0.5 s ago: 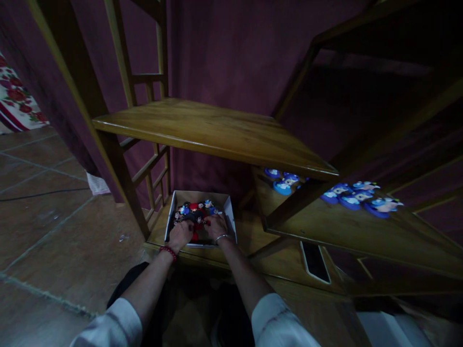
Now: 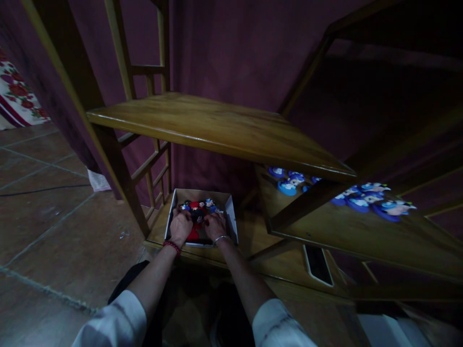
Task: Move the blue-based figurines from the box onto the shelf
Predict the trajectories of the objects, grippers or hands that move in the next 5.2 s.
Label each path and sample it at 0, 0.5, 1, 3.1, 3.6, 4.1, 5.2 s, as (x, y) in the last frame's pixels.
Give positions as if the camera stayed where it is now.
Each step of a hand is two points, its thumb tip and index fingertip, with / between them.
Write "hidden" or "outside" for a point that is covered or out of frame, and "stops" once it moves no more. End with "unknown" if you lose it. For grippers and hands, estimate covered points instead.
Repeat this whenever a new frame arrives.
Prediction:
left hand: (187, 219)/(189, 216) (189, 217)/(192, 217) (188, 218)/(192, 218) (203, 235)/(207, 231) (204, 234)/(207, 230) (202, 232)/(205, 229) (201, 231)/(205, 227)
right hand: (204, 223)/(204, 222) (195, 213)/(192, 209) (192, 210)/(191, 208) (224, 228)/(221, 226) unknown

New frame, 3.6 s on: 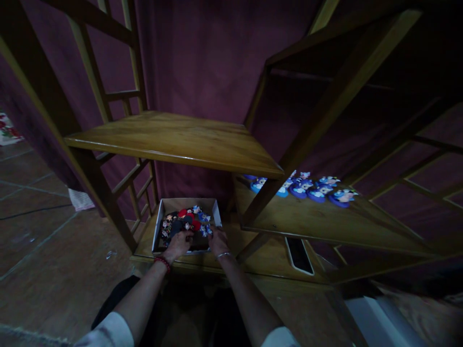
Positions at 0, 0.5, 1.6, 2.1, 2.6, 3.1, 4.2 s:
left hand: (190, 240)/(194, 236) (188, 239)/(192, 235) (187, 238)/(192, 233) (185, 237)/(191, 232) (186, 237)/(191, 231) (183, 235)/(186, 228) (176, 233)/(179, 228)

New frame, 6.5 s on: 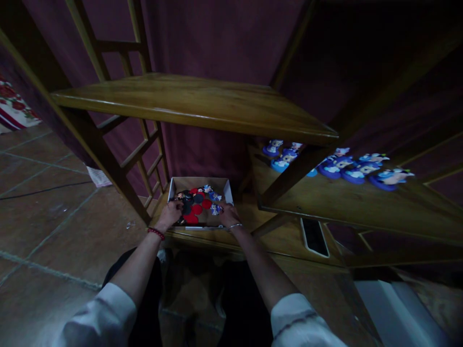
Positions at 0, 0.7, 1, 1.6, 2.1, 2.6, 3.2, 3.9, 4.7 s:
small figurine with light blue base: hidden (212, 196) (212, 196) (212, 194) (212, 195) (212, 196) (211, 194) (201, 204) (200, 207)
left hand: (180, 210)/(183, 206) (186, 208)/(190, 206) (201, 212)/(205, 211) (207, 216)/(211, 213) (205, 214)/(209, 215) (206, 214)/(209, 214) (202, 209)/(205, 205) (201, 205)/(201, 202) (200, 208)/(200, 206)

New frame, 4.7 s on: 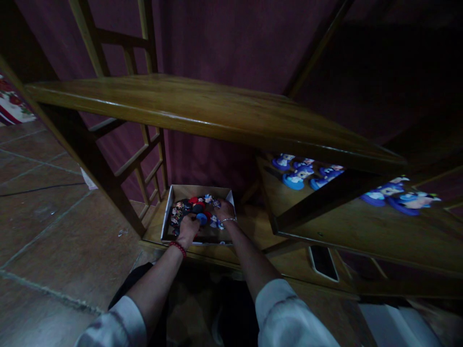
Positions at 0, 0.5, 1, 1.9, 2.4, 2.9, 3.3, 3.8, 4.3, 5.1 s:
small figurine with light blue base: (200, 219) (201, 221) (202, 223) (204, 227) (205, 228) (207, 230) (207, 229) (207, 230) (207, 231) hidden
right hand: (217, 208)/(215, 201) (216, 205)/(214, 200) (209, 199)/(211, 196) (211, 206)/(211, 207) (212, 206)/(213, 206) (216, 211)/(214, 206) (218, 214)/(214, 206) (216, 221)/(214, 215) (215, 222)/(212, 213) (215, 225)/(213, 217)

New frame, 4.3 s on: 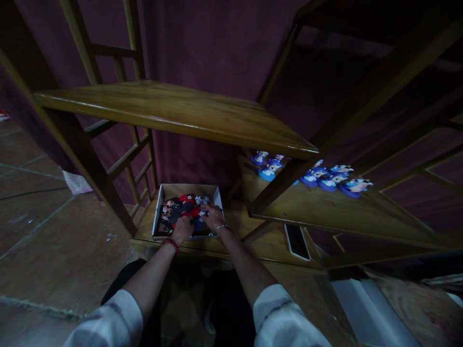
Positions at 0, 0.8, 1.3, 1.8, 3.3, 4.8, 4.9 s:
left hand: (191, 224)/(194, 223) (192, 225)/(196, 221) (194, 224)/(199, 220) (196, 226)/(198, 224) (197, 222)/(199, 221) (201, 219)/(202, 215) (199, 218)/(201, 215)

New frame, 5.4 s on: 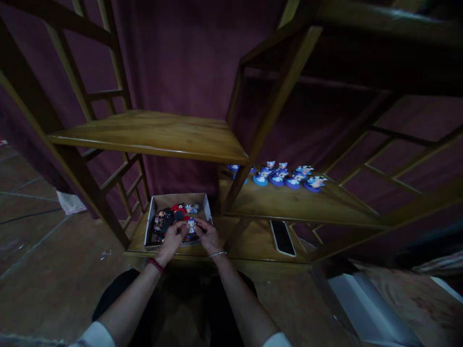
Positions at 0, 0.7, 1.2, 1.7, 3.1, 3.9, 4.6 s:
white figurine with dark blue base: (191, 226) (200, 243) (207, 251) (204, 249) (200, 241) (199, 240) (195, 236)
left hand: (191, 226)/(192, 224) (206, 244)/(202, 235) (211, 256)/(207, 243) (211, 252)/(205, 237) (205, 242)/(203, 233) (202, 245)/(201, 233) unknown
right hand: (194, 227)/(192, 220) (203, 245)/(201, 232) (207, 254)/(204, 239) (205, 251)/(201, 239) (203, 243)/(199, 233) (201, 244)/(199, 233) (196, 240)/(195, 230)

